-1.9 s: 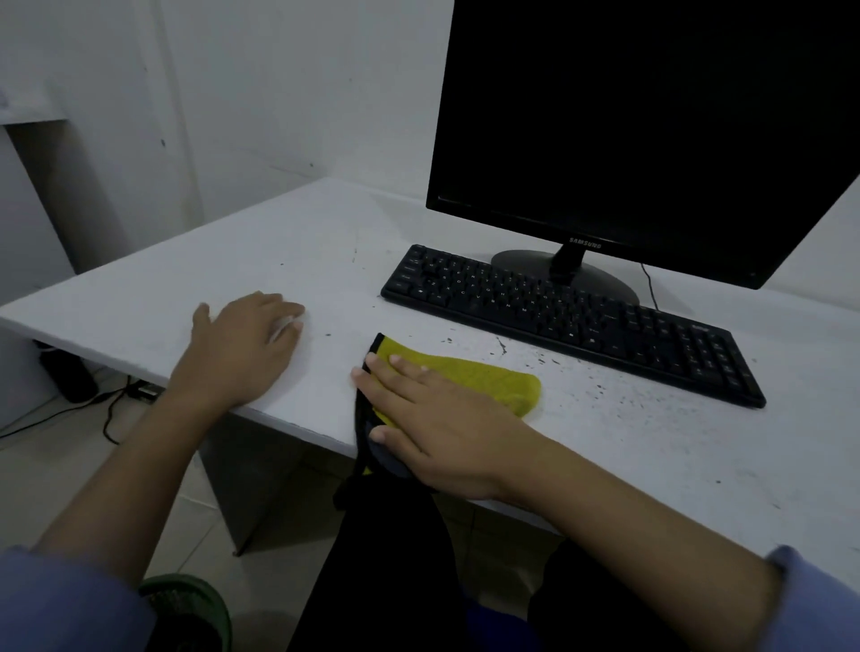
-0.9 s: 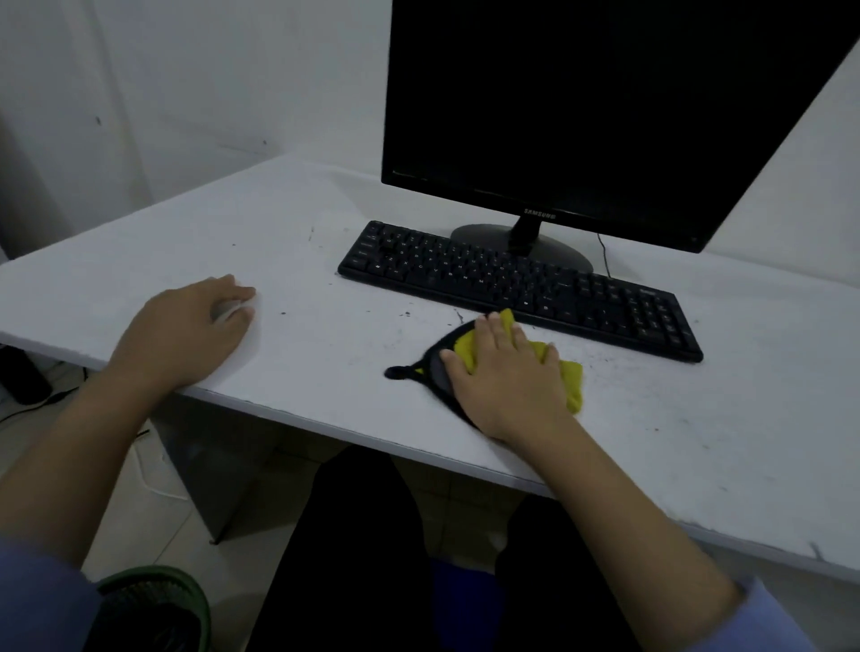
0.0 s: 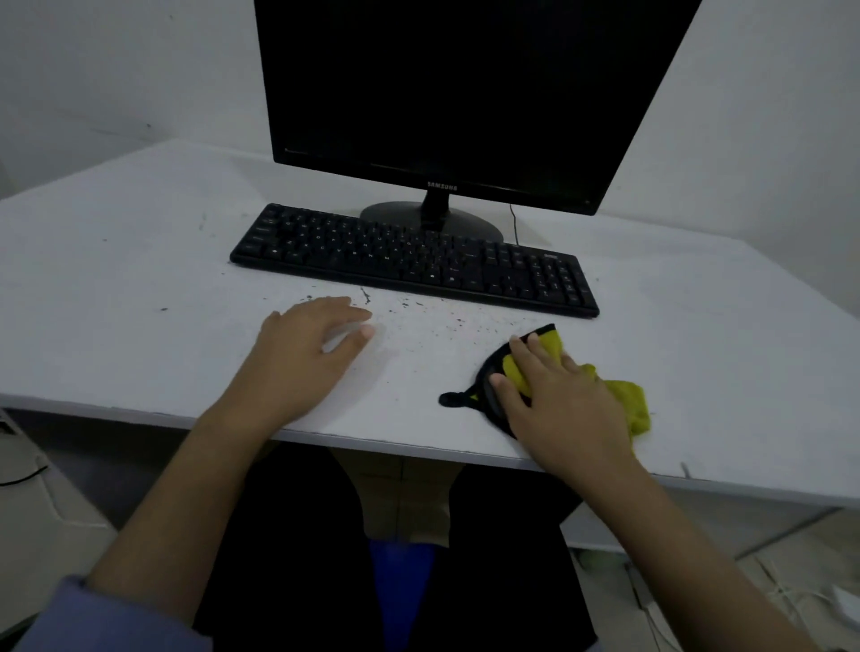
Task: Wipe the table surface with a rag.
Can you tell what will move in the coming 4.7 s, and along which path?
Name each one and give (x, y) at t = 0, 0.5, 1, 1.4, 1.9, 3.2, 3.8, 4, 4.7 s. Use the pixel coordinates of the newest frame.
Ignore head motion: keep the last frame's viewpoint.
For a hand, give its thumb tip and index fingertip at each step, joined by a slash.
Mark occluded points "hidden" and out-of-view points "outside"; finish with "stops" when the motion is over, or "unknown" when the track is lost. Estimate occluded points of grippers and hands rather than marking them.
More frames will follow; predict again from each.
yellow and gray rag: (554, 390) (639, 379) (619, 421) (569, 443) (587, 417) (471, 288) (278, 236) (141, 204) (182, 236)
left hand: (368, 323)/(372, 308) (364, 337)/(367, 320) (451, 338)/(465, 322) (542, 361)/(525, 336) (558, 321)/(537, 320) (515, 200)/(461, 144) (285, 186)/(272, 142) (152, 141)/(130, 91) (235, 218)/(191, 219)
right hand: (493, 371)/(512, 329) (594, 351)/(615, 327) (562, 392)/(561, 358) (621, 390)/(616, 353) (654, 365)/(667, 374) (497, 191)/(478, 188) (287, 129)/(269, 125) (285, 225)/(270, 220) (274, 309)/(255, 294)

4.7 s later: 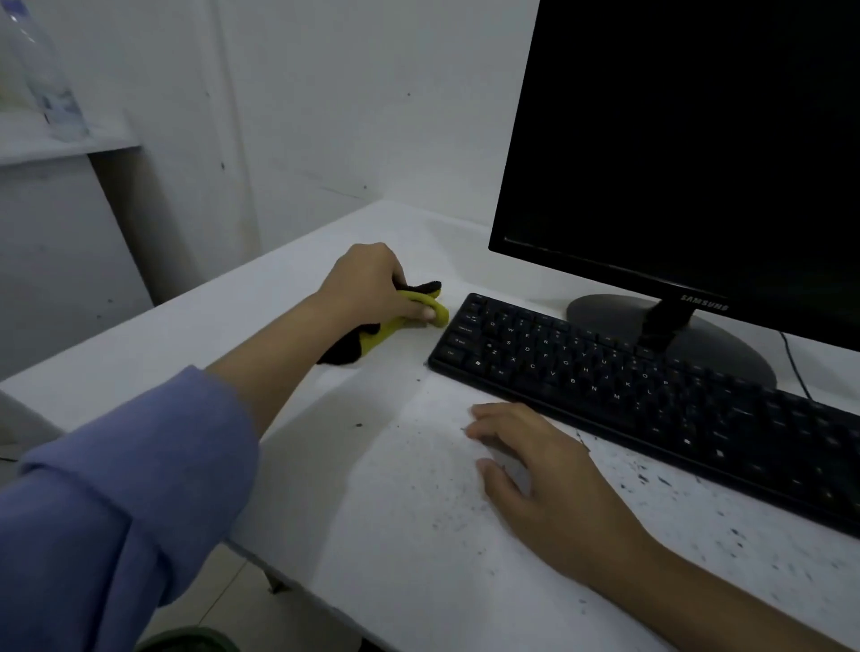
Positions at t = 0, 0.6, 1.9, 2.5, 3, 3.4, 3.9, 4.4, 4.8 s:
yellow and gray rag: (384, 324) (367, 324) (378, 309) (366, 313) (349, 325) (357, 321) (354, 318) (363, 327) (370, 318)
left hand: (439, 312)/(395, 306) (411, 298)/(391, 305) (385, 371)/(384, 326) (342, 361)/(339, 302) (308, 336)/(307, 332) (280, 320)/(286, 301) (280, 320)/(322, 309) (357, 319)/(358, 284) (367, 354)/(361, 290)
right hand: (476, 458)/(455, 426) (468, 467)/(442, 413) (454, 443)/(436, 410) (428, 308)/(401, 293) (335, 308)/(351, 309) (338, 313)/(352, 312) (338, 369)/(341, 321) (366, 339)/(394, 334) (365, 349)/(386, 312)

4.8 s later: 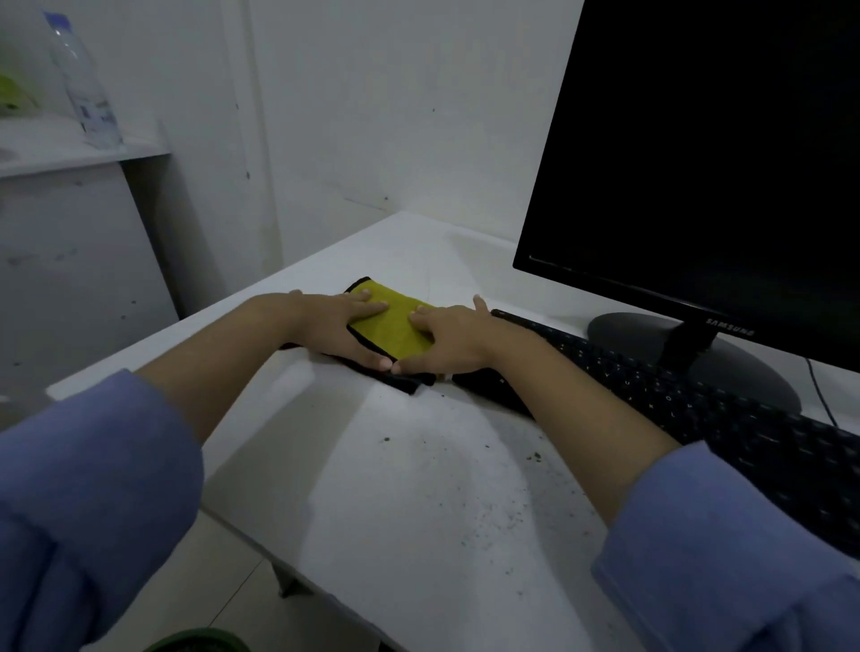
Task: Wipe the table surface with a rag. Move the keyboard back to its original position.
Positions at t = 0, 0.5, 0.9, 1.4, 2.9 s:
yellow and gray rag: (392, 331) (371, 322) stops
black keyboard: (685, 414) (685, 414) (677, 427) (671, 423) (667, 466)
left hand: (393, 369)/(386, 304) (497, 342)/(505, 309) (540, 352)/(504, 322) (585, 385)/(517, 325) (580, 438)/(500, 371)
right hand: (391, 364)/(410, 326) (707, 366)/(703, 347) outside outside outside

